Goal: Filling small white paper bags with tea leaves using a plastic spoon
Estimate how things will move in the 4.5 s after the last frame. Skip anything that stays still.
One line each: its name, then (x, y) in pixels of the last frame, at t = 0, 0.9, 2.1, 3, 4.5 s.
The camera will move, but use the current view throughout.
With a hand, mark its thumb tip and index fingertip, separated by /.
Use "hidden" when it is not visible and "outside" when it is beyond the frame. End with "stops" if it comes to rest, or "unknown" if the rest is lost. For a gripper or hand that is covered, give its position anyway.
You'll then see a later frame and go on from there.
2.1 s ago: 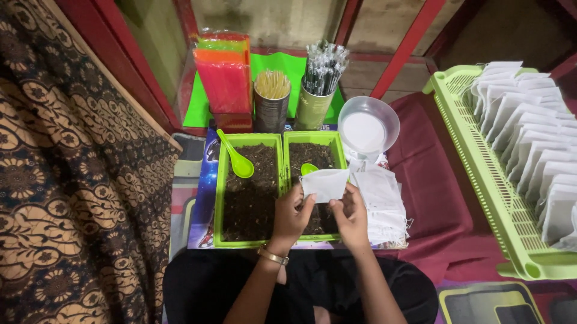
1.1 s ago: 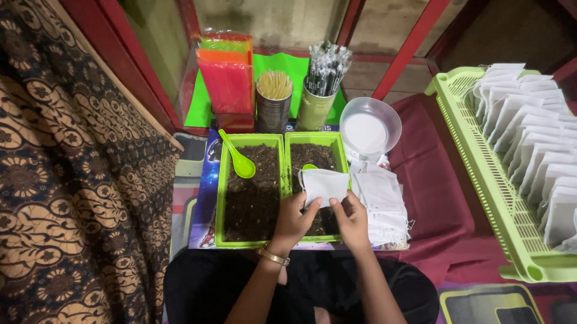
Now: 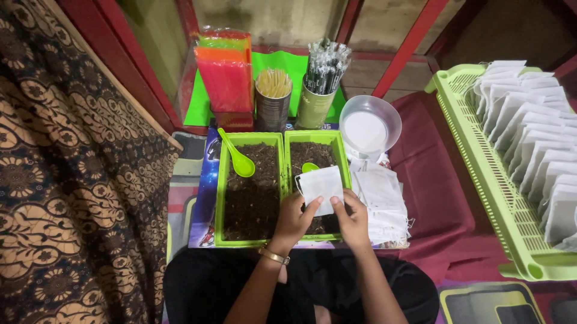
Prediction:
left hand: (321, 194)/(313, 212) (305, 183)/(310, 200) (315, 194)/(301, 175) (320, 200)/(306, 172) (319, 200)/(306, 173)

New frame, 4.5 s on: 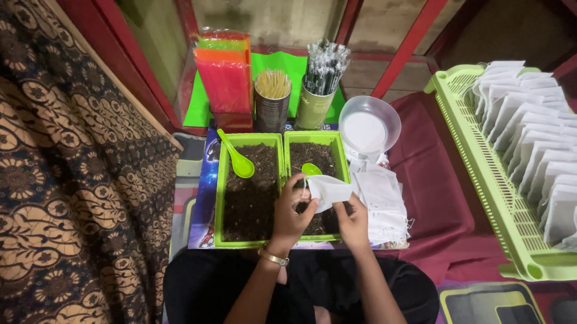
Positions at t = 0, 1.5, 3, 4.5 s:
small white paper tea bag: (329, 192) (315, 185) (323, 208) (304, 187)
green plastic spoon: (312, 171) (312, 171) (312, 171) (322, 179)
left hand: (318, 200)/(305, 173) (322, 199)/(313, 204) (316, 207)/(325, 190) (305, 190)/(302, 177)
right hand: (334, 200)/(329, 200) (331, 200)/(342, 181) (337, 229)/(334, 216) (337, 193)/(337, 185)

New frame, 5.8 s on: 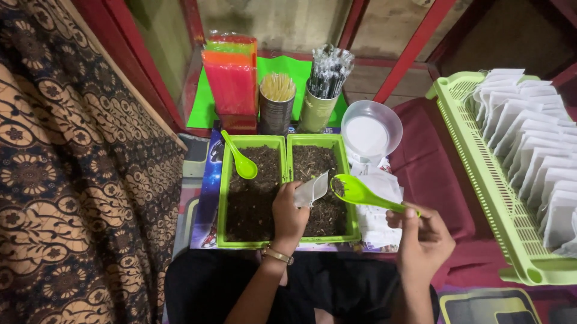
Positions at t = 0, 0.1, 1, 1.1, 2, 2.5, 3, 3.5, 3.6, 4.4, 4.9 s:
small white paper tea bag: (311, 190) (313, 192) (314, 186) (313, 186) (317, 188) (322, 189) (327, 182) (330, 186) (330, 187) (326, 201) (326, 207)
green plastic spoon: (359, 193) (357, 194) (353, 170) (348, 176) (319, 177) stops
left hand: (302, 205)/(301, 185) (305, 206)/(304, 186) (312, 197)/(307, 182) (311, 199)/(307, 182) (309, 193)/(317, 207) (322, 204)/(316, 213) (325, 205)/(319, 194) (324, 203)/(316, 202) (321, 199)/(317, 205) (321, 200)/(320, 202) (326, 214)/(327, 185)
right hand: (408, 211)/(407, 206) (406, 214)/(405, 208) (376, 207)/(383, 195) (372, 203)/(376, 191) (327, 207)/(324, 202) (335, 206)/(335, 194) (335, 204)/(333, 193) (327, 205)/(326, 198) (327, 205)/(327, 199) (337, 201)/(331, 204) (329, 207)/(327, 205)

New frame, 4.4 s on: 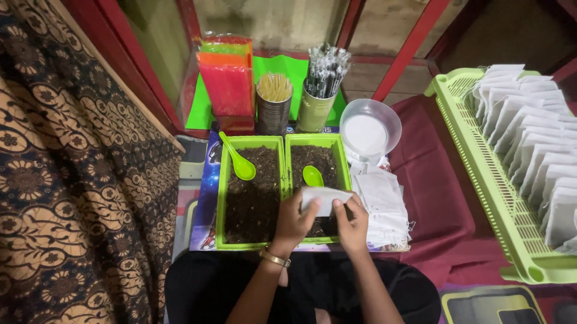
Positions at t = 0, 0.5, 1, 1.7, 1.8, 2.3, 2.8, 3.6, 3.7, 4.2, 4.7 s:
left hand: (319, 199)/(319, 201) (324, 213)/(325, 184) (322, 202)/(316, 215) (326, 205)/(308, 219) (324, 202)/(307, 218) (321, 202)/(324, 199) (321, 205)/(327, 202) (323, 208)/(323, 198) (322, 208)/(321, 197) (324, 208)/(321, 182) (323, 204)/(320, 179)

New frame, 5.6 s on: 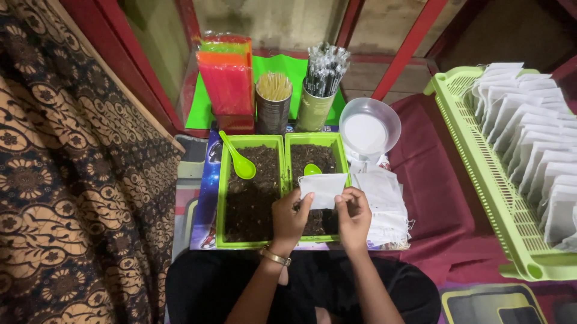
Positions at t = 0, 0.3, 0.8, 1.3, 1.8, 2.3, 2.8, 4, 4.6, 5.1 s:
small white paper tea bag: (322, 190) (317, 190) (308, 194) (319, 148) (310, 146) (308, 145) (304, 141) (351, 146) (349, 101) (347, 101)
left hand: (311, 189)/(304, 208) (302, 190)/(298, 213) (298, 201)/(291, 217) (310, 159)/(308, 163) (304, 158)/(306, 146) (318, 163)/(311, 164) (310, 159)/(288, 138) (329, 144)/(327, 145) (331, 100)/(330, 106) (327, 106)/(320, 81)
right hand: (337, 197)/(342, 192) (332, 198)/(335, 192) (329, 209)/(331, 195) (335, 166)/(338, 156) (332, 164)/(333, 155) (320, 163)/(320, 149) (319, 159)/(317, 147) (373, 141)/(366, 127) (366, 105)/(362, 108) (374, 110)/(377, 90)

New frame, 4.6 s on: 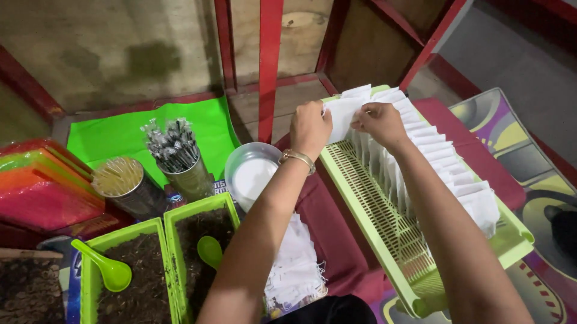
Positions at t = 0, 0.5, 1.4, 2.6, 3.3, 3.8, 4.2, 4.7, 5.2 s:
small white paper tea bag: (342, 118) (339, 119) (466, 113) stops
small white paper tea bag: hidden hidden (318, 198) (295, 195) (324, 197) (321, 196) (324, 201) (319, 205) (318, 207)
left hand: (326, 111)/(324, 116) (321, 117)/(314, 92) (317, 231)/(312, 201) (311, 212)/(308, 213) (316, 221)/(315, 211) (314, 218)/(312, 215) (313, 220)/(311, 220) (306, 219)/(306, 218) (306, 220)/(309, 216)
right hand: (360, 115)/(357, 117) (368, 120)/(371, 100) (325, 223)/(322, 208) (309, 211)/(310, 208) (320, 217)/(319, 213) (316, 219)/(316, 215) (320, 219)/(320, 215) (326, 220)/(323, 217) (325, 220)/(322, 215)

